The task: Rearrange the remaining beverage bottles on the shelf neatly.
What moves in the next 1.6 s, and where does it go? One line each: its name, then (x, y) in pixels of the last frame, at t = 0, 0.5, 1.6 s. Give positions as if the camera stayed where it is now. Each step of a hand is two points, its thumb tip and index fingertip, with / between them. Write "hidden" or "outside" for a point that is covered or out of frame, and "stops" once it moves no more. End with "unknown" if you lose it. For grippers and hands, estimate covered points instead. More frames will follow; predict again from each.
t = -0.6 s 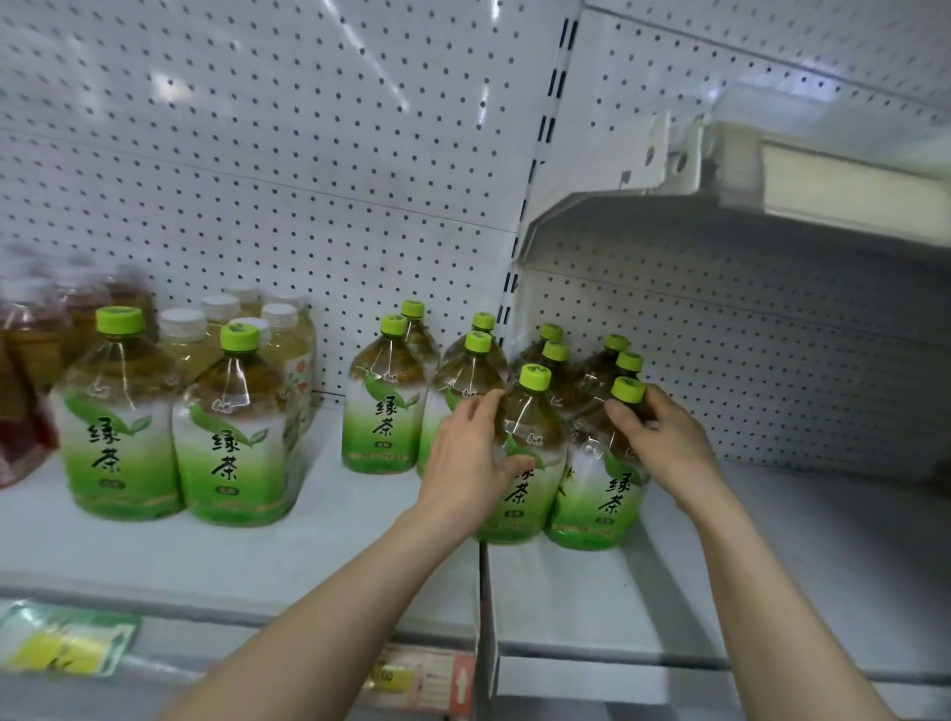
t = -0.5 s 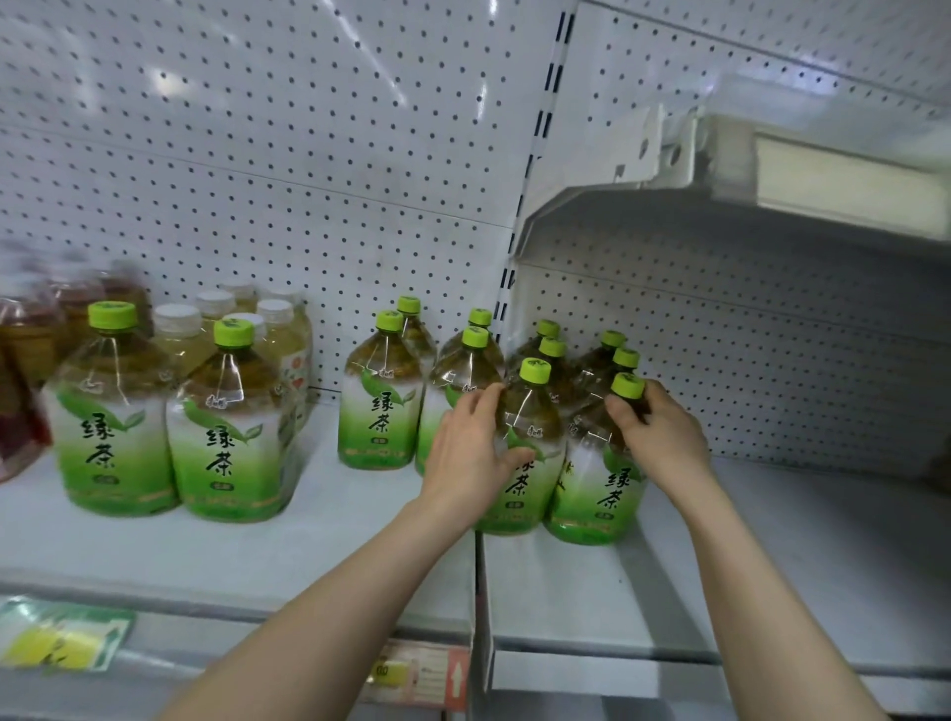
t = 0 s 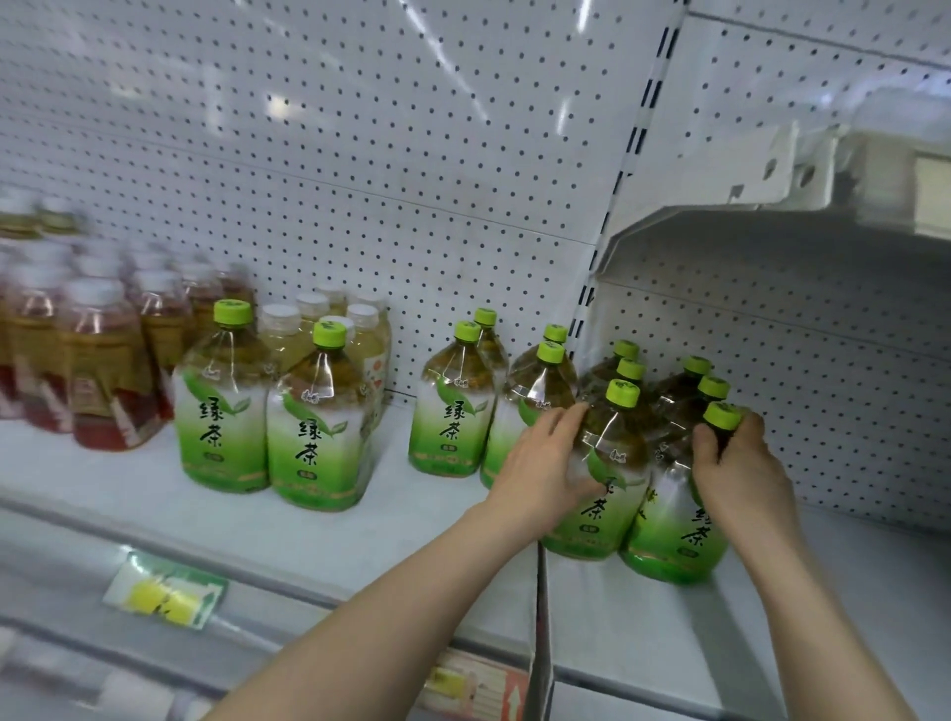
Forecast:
green tea bottle with green cap: (224, 404) (224, 404) (427, 432)
green tea bottle with green cap: (319, 424) (319, 424) (502, 459)
left hand: (606, 484)/(582, 397) (258, 400)/(186, 332) (456, 450)/(407, 359)
right hand: (702, 429)/(723, 425) (296, 380)/(348, 340) (491, 409)/(540, 352)

